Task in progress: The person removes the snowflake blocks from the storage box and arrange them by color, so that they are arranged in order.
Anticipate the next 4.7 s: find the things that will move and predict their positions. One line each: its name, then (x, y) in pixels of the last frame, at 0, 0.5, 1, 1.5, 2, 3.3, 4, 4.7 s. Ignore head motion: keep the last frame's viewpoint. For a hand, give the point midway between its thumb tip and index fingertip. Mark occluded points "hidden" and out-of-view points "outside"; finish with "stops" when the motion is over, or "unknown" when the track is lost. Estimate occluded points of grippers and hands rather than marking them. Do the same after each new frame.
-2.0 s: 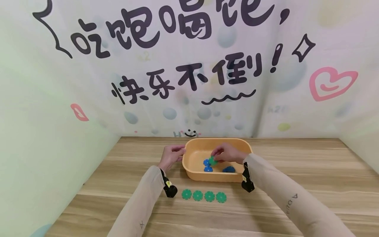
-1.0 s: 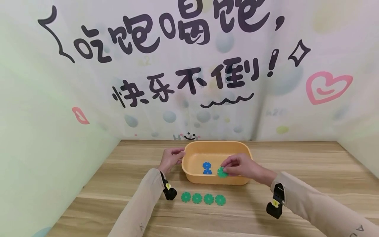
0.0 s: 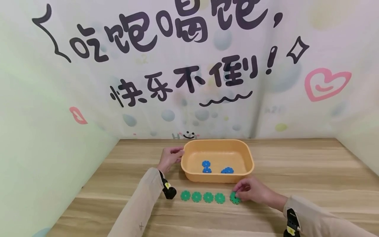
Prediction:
right hand: (233, 193) (231, 194) (230, 195) (231, 195) (237, 172) (221, 161) (222, 168) (223, 168)

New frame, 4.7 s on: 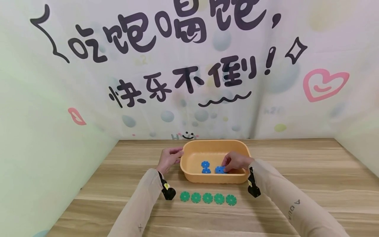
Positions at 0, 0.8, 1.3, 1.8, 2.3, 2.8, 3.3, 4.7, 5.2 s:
blue snowflake block: (220, 170) (220, 163) (218, 162) (207, 177) (191, 207) (183, 211) stops
right hand: (222, 169) (220, 160) (219, 159) (207, 173) (192, 201) (184, 206) (183, 206) (210, 163) (212, 167)

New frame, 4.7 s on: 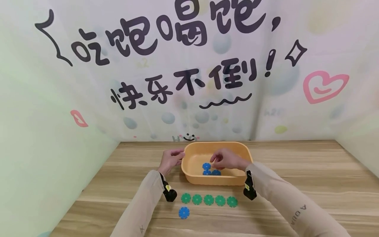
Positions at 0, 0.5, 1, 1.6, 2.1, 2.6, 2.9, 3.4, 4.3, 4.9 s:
blue snowflake block: (216, 173) (216, 173) (215, 173) (216, 172) (218, 165) (217, 171) (209, 189) (199, 208) (197, 212) (198, 213)
right hand: (211, 164) (213, 169) (215, 173) (217, 170) (218, 163) (216, 167) (209, 186) (197, 205) stops

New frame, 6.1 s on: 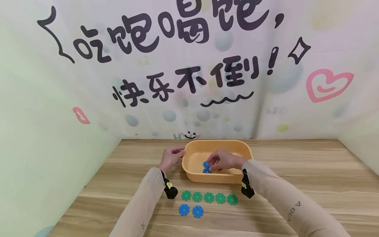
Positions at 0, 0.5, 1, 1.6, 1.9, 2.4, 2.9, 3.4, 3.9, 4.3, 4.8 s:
blue snowflake block: (207, 171) (207, 171) (210, 170) (212, 165) (213, 159) (214, 179) (213, 202) (211, 211) stops
right hand: (208, 167) (206, 170) (210, 172) (211, 162) (212, 156) (213, 177) (211, 198) (210, 206) stops

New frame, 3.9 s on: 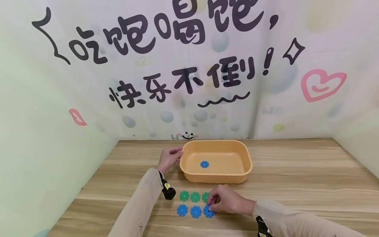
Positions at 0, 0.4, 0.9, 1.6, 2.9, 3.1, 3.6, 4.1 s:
right hand: (208, 207) (207, 208) (208, 206) (203, 162) (201, 161) (202, 164) (204, 166) (204, 162)

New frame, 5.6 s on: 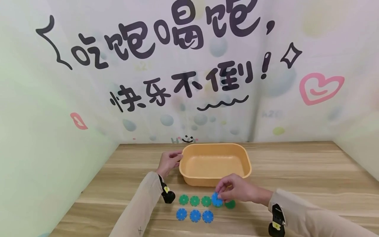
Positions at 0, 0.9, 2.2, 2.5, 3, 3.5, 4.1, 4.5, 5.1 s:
blue snowflake block: (217, 199) (220, 212) (221, 215) stops
right hand: (216, 196) (219, 207) (220, 211) (220, 211) (220, 208) (222, 170) (220, 163) (221, 167) (219, 174)

